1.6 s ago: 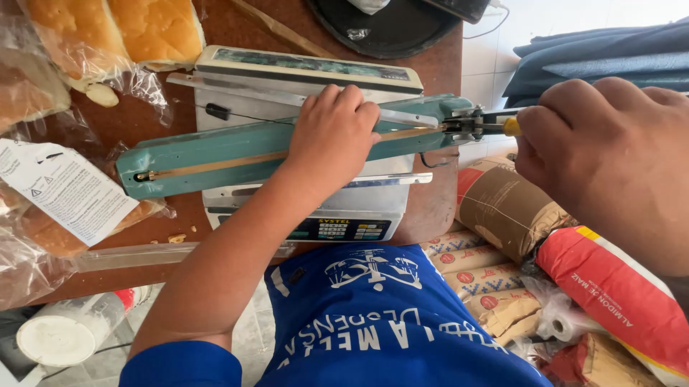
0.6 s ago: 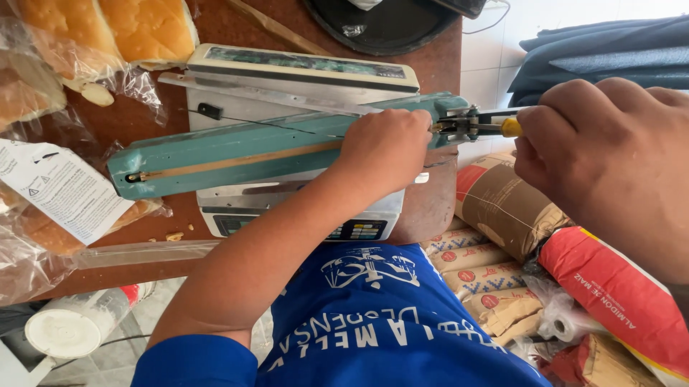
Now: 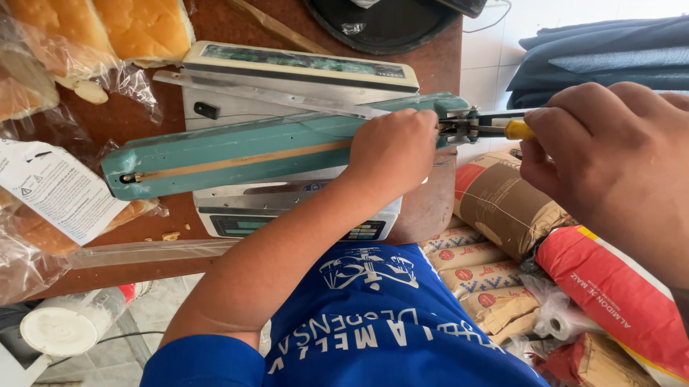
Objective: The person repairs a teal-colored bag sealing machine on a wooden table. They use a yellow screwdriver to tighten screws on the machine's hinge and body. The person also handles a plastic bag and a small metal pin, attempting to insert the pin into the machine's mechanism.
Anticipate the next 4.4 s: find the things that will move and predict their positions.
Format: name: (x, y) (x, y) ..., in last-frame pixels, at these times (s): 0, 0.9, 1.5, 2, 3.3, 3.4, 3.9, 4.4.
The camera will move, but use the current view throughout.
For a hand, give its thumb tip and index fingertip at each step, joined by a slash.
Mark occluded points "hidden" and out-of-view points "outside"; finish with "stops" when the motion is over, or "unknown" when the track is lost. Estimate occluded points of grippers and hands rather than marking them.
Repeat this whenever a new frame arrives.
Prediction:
yellow-handled screwdriver: (515, 130) (527, 134) (553, 150) (479, 217) hidden hidden (395, 227) (395, 227)
thin dark worn heating wire: (312, 125) (317, 124) (306, 135) (258, 157) (320, 171) (320, 183) (326, 175) (249, 149)
left hand: (424, 132)/(418, 145) (425, 132)/(418, 143) (410, 139)/(406, 143) (366, 165)/(367, 170) (291, 190)/(283, 192) (287, 181)/(285, 199) (284, 181)/(305, 196) outside
right hand: (538, 126)/(543, 131) (545, 130)/(551, 127) (574, 150)/(582, 141) (503, 202)/(507, 213) (397, 173)/(334, 152) (395, 169)/(338, 149) (374, 164)/(336, 156) (359, 197)/(340, 203)

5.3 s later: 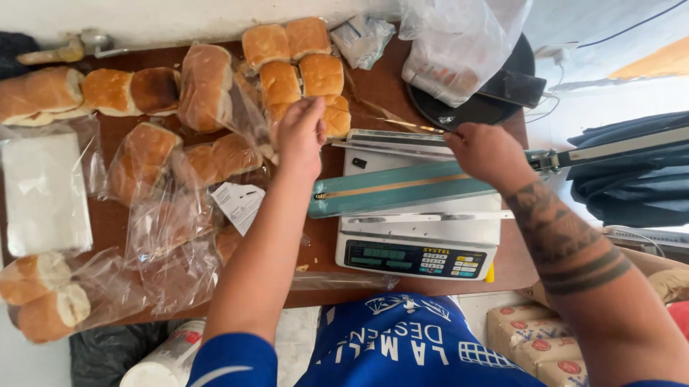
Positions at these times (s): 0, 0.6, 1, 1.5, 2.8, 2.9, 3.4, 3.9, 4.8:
thin dark worn heating wire: (382, 120) (395, 95) (407, 115) (407, 115) (407, 115) (407, 115) hidden hidden hidden
long clear plastic sleeve: (328, 282) (328, 282) (328, 282) (328, 282) (328, 282) (328, 282) (328, 282) (307, 299) (317, 311)
left hand: (322, 98)/(319, 104) (366, 80)/(354, 80) (310, 191)/(317, 185) (352, 237)/(358, 233) (341, 259)/(349, 256) (334, 263)/(337, 260) (330, 313)/(329, 308) (310, 302)/(306, 280) (342, 302)/(343, 291)
right hand: (448, 138)/(459, 144) (441, 112)/(454, 112) (519, 196)/(519, 208) (518, 264)/(513, 271) (529, 251)/(523, 242) (532, 262)/(525, 256) (404, 311)/(411, 302) (386, 300)/(388, 295) (397, 315)/(399, 290)

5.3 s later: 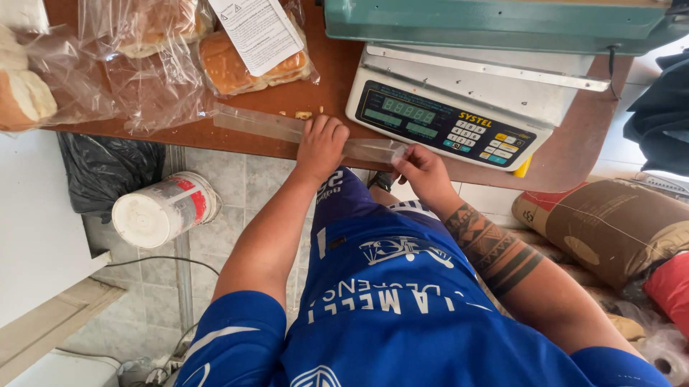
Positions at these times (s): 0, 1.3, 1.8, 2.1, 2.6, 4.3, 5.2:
thin shiny heating wire with eyelet: hidden hidden hidden hidden (423, 158) hidden (125, 215)
left hand: (339, 144)/(340, 138) (341, 134)/(341, 139) (337, 135)/(337, 138) (337, 135)/(338, 137) (340, 147)/(342, 130) (369, 200)/(362, 161) (122, 211)/(137, 217)
right hand: (396, 162)/(397, 158) (406, 163)/(411, 165) (411, 159)/(409, 164) (416, 158)/(414, 165) (469, 170)/(466, 171) unknown

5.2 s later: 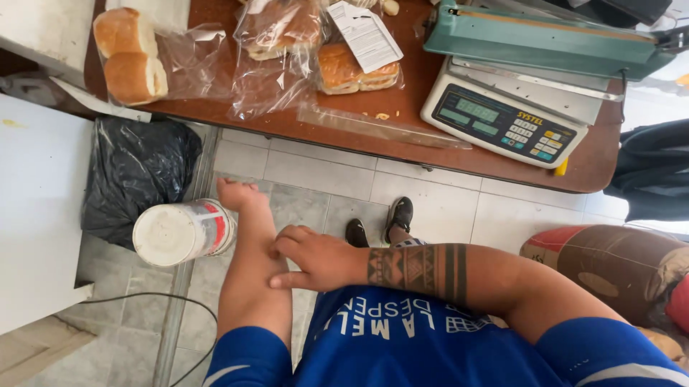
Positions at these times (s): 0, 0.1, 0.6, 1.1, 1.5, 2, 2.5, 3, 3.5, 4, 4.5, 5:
long clear plastic sleeve: (382, 129) (382, 129) (382, 129) (382, 129) (382, 134) (376, 137) (377, 138) (370, 143) stops
thin shiny heating wire with eyelet: (223, 181) (224, 189) (250, 157) (276, 126) (389, 118) (435, 137) (446, 136) (439, 140) stops
left hand: (221, 176)/(232, 184) (224, 186)/(234, 194) (263, 172)/(274, 176) (297, 137)/(303, 146) (380, 127)/(376, 125) (422, 139)/(421, 132) (432, 136)/(436, 122) (426, 129)/(424, 128) (423, 129)/(421, 127) (422, 130)/(420, 128) (425, 136)/(425, 130) (425, 136)/(425, 132)
right hand: (273, 288)/(275, 258) (260, 287)/(261, 263) (273, 275)/(285, 251) (380, 223)/(373, 219) (485, 148)/(477, 146) (470, 144)/(466, 148) (466, 143)/(472, 141) (467, 145)/(474, 139) (471, 139)/(463, 136) (459, 143)/(452, 142) stops

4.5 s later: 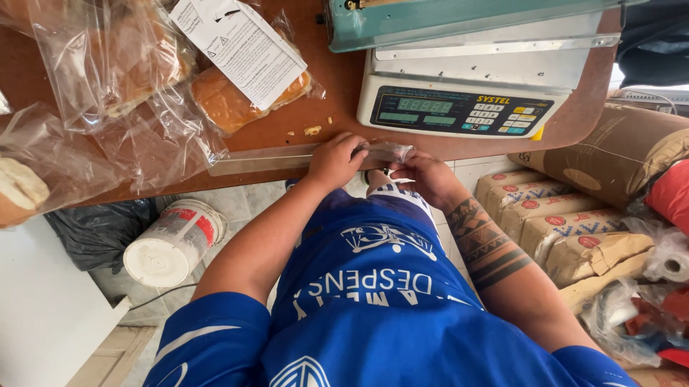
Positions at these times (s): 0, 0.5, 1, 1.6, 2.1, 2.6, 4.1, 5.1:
long clear plastic sleeve: (305, 158) (304, 158) (305, 158) (305, 161) (310, 163) (339, 156) (345, 156) (349, 155)
thin shiny heating wire with eyelet: (382, 151) (384, 152) hidden hidden hidden (302, 132) (265, 133) (265, 133)
left hand: (366, 154)/(365, 143) (366, 154)/(365, 145) (367, 156)/(365, 145) (363, 157)/(362, 148) (357, 158)/(354, 146) (292, 157)/(288, 145) (253, 164)/(246, 154) (254, 162)/(244, 154)
right hand: (404, 159)/(398, 158) (407, 152)/(402, 162) (394, 159)/(395, 159) (395, 156)/(399, 162) (406, 151)/(408, 156) (416, 150)/(419, 155) (431, 155)/(435, 161) (453, 153)/(455, 157)

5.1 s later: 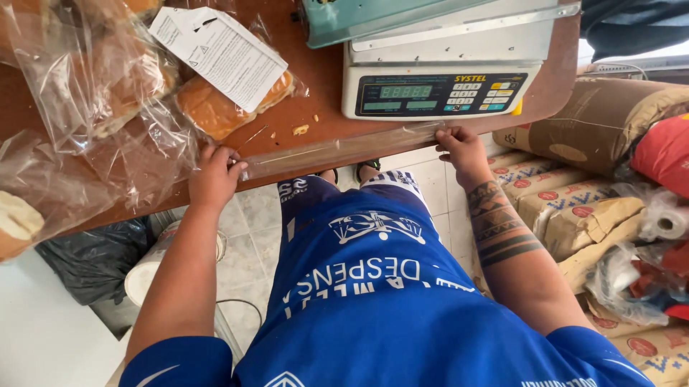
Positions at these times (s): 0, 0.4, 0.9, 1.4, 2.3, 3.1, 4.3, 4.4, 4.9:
thin shiny heating wire with eyelet: (255, 134) (255, 134) (255, 134) (255, 134) (420, 117) (431, 116) (410, 112) (403, 115) (405, 105)
brown Teflon strip: hidden hidden hidden hidden hidden hidden (525, 133) (533, 132) (629, 126)
left hand: (246, 165)/(235, 158) (245, 165)/(235, 159) (245, 165)/(234, 159) (251, 169)/(236, 157) (410, 159)/(416, 132) (424, 157)/(428, 134) (411, 149)/(407, 132) (409, 148)/(406, 131) (405, 148)/(405, 128)
right hand: (439, 133)/(442, 136) (453, 134)/(456, 130) (449, 133)/(452, 136) (445, 137)/(450, 139) (433, 146)/(439, 148) (436, 146)/(436, 150) (620, 132)/(608, 134) (634, 132)/(624, 134) outside

